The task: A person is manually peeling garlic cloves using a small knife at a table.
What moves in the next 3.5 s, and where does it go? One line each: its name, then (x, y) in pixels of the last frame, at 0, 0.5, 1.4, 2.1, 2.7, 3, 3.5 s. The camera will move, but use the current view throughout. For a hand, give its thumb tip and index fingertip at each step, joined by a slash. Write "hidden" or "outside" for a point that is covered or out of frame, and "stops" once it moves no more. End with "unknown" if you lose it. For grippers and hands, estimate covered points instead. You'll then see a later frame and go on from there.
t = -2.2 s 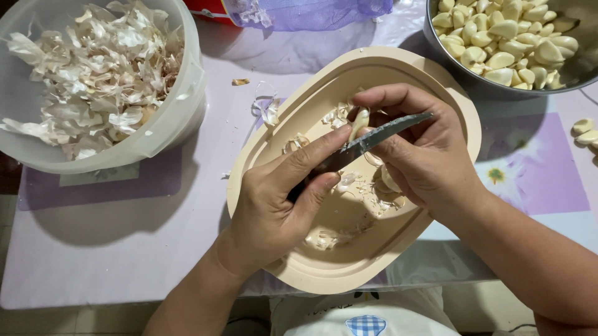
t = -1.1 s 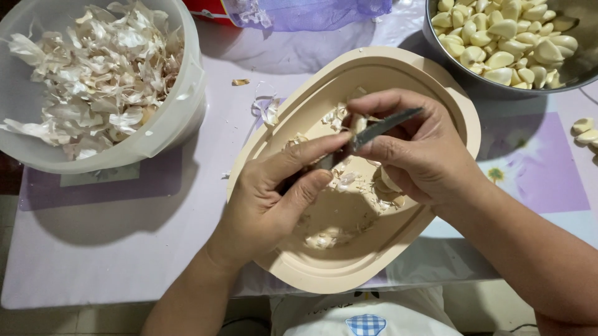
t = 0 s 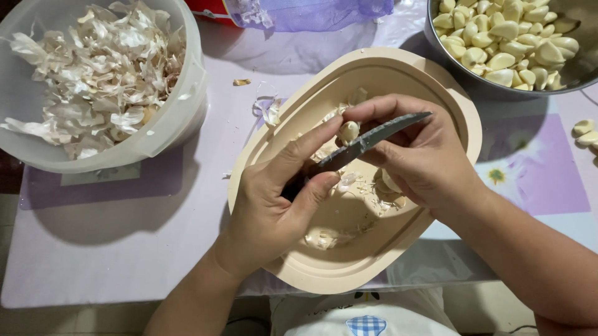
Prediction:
small knife with dark handle: (349, 152) (346, 147) (324, 147) (324, 146) (325, 138) (321, 136) (315, 131)
slender garlic clove: (349, 133) (348, 136) (341, 138) (354, 122) (366, 113) (372, 106) hidden
left hand: (335, 178)/(335, 121) (330, 175)/(337, 129) (314, 168)/(331, 130) (312, 177)/(323, 133) (318, 169)/(322, 125) (314, 166)/(316, 118) (306, 162)/(310, 116)
right hand: (371, 145)/(351, 115) (353, 154)/(352, 127) (352, 148)/(347, 124) (365, 127)/(357, 98) (378, 121)/(353, 82) (389, 113)/(368, 82) (447, 57)/(441, 45)

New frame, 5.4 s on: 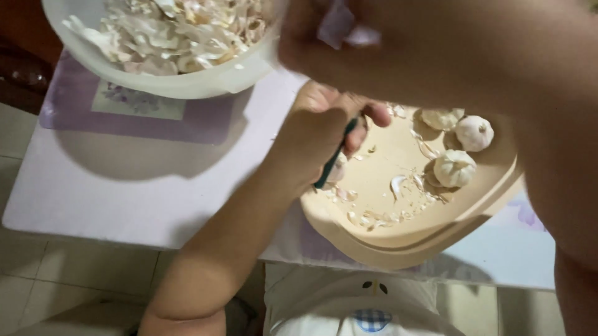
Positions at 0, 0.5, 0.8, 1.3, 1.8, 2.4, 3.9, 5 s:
small knife with dark handle: (344, 138) (392, 93) (407, 90) (443, 118) (479, 136) (476, 135) (456, 128) (436, 100)
plump garlic clove: hidden hidden hidden (454, 114) (466, 126) (468, 128) (461, 131) (474, 101)
left hand: (367, 103)/(382, 123) (400, 97)/(405, 59) (411, 107)/(416, 69) (436, 139)/(444, 92) (453, 154)/(475, 108) (453, 155)/(474, 116) (444, 146)/(457, 120) (428, 127)/(429, 87)
right hand: (533, 116)/(511, 123) (363, 168)/(368, 171) (384, 170)/(366, 154) (448, 137)/(453, 101) (470, 135)/(475, 107) (461, 141)/(477, 114) (457, 147)/(476, 127) (484, 117)/(479, 77)

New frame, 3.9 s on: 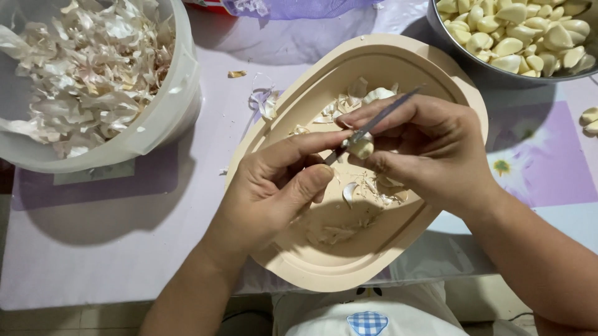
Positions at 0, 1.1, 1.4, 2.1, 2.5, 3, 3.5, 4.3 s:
small knife with dark handle: (342, 149) (318, 123) (318, 129) (363, 147) (359, 139) (342, 141) (319, 143) (333, 136)
plump garlic clove: (361, 145) (375, 106) (368, 108) (372, 116) (376, 114) (367, 121) (378, 127) (375, 107)
left hand: (329, 173)/(346, 138) (313, 155)/(312, 110) (317, 158)/(307, 126) (341, 179)/(349, 123) (340, 175)/(353, 124) (331, 171)/(347, 119) (309, 164)/(330, 119) (330, 164)/(328, 108)
right hand: (362, 161)/(372, 138) (387, 122)/(374, 79) (383, 120)/(369, 87) (386, 134)/(377, 96) (379, 140)/(383, 100) (385, 121)/(371, 92) (389, 134)/(375, 105) (393, 119)/(382, 88)

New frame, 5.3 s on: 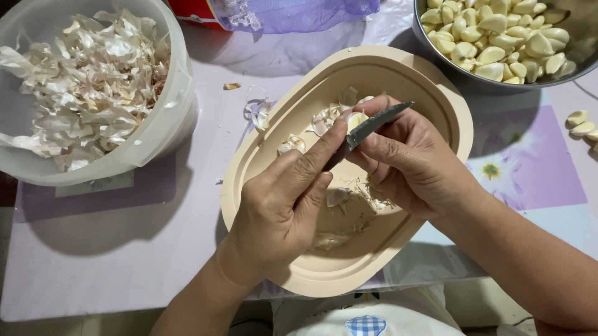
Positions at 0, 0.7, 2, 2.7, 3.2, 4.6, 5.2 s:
small knife with dark handle: (346, 146) (336, 156) (316, 143) (349, 151) (319, 144) (324, 156) (351, 157)
plump garlic clove: (356, 124) (352, 134) (357, 125) (358, 124) (352, 130) (357, 138) (359, 151)
left hand: (329, 176)/(336, 130) (327, 186)/(337, 125) (313, 170)/(314, 122) (332, 182)/(343, 138) (314, 174)/(322, 119) (319, 183)/(319, 117) (333, 190)/(341, 139)
right hand: (365, 140)/(362, 113) (366, 145)/(354, 114) (373, 136)/(358, 98) (368, 138)/(353, 106) (371, 134)/(354, 104) (365, 153)/(363, 117) (356, 168)/(358, 130)

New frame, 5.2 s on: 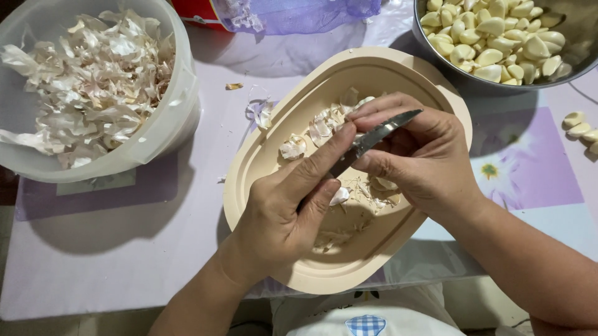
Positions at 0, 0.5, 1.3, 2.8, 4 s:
small knife with dark handle: (353, 152) (347, 152) (354, 166) (320, 140) (336, 152)
plump garlic clove: (361, 147) (367, 144) (358, 139) (370, 113) (369, 147)
left hand: (335, 185)/(344, 134) (332, 186)/(343, 138) (335, 192)/(347, 137) (314, 171)/(319, 122) (329, 186)/(340, 135)
right hand: (358, 163)/(361, 127) (374, 149)/(363, 126) (359, 154)/(362, 118) (390, 124)/(362, 83) (388, 144)/(350, 124)

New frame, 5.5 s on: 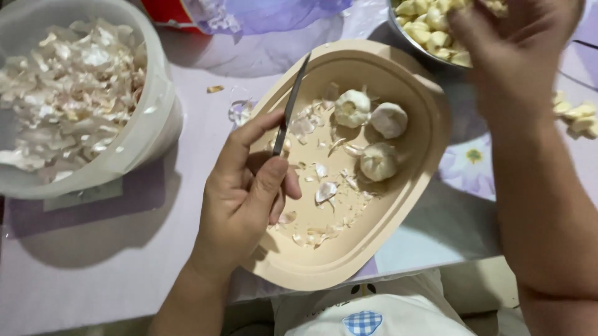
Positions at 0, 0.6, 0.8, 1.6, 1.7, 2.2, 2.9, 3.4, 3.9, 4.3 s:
small knife with dark handle: (280, 138) (263, 145) (264, 140) (279, 149) (281, 150) (268, 141) (331, 153) (334, 152) (334, 146) (313, 137)
small garlic clove: hidden hidden hidden (301, 162) (301, 162) (321, 128) (328, 126) (326, 127) (326, 125) (318, 133)
left hand: (281, 163)/(282, 118) (265, 155)/(267, 107) (264, 155)/(268, 108) (311, 175)/(299, 160) (310, 172)/(298, 156) (289, 162)/(284, 122) (315, 182)/(311, 134) (318, 183)/(319, 138) (312, 178)/(316, 142) (299, 172)/(309, 135)
right hand: (455, 9)/outside (293, 166)/(284, 164) (302, 164)/(287, 162) (318, 168)/(307, 162) (318, 163)/(306, 160) (333, 126)/(312, 108) (341, 131)/(317, 103) (343, 137)/(316, 107) (341, 142)/(319, 105) (334, 139)/(323, 105)

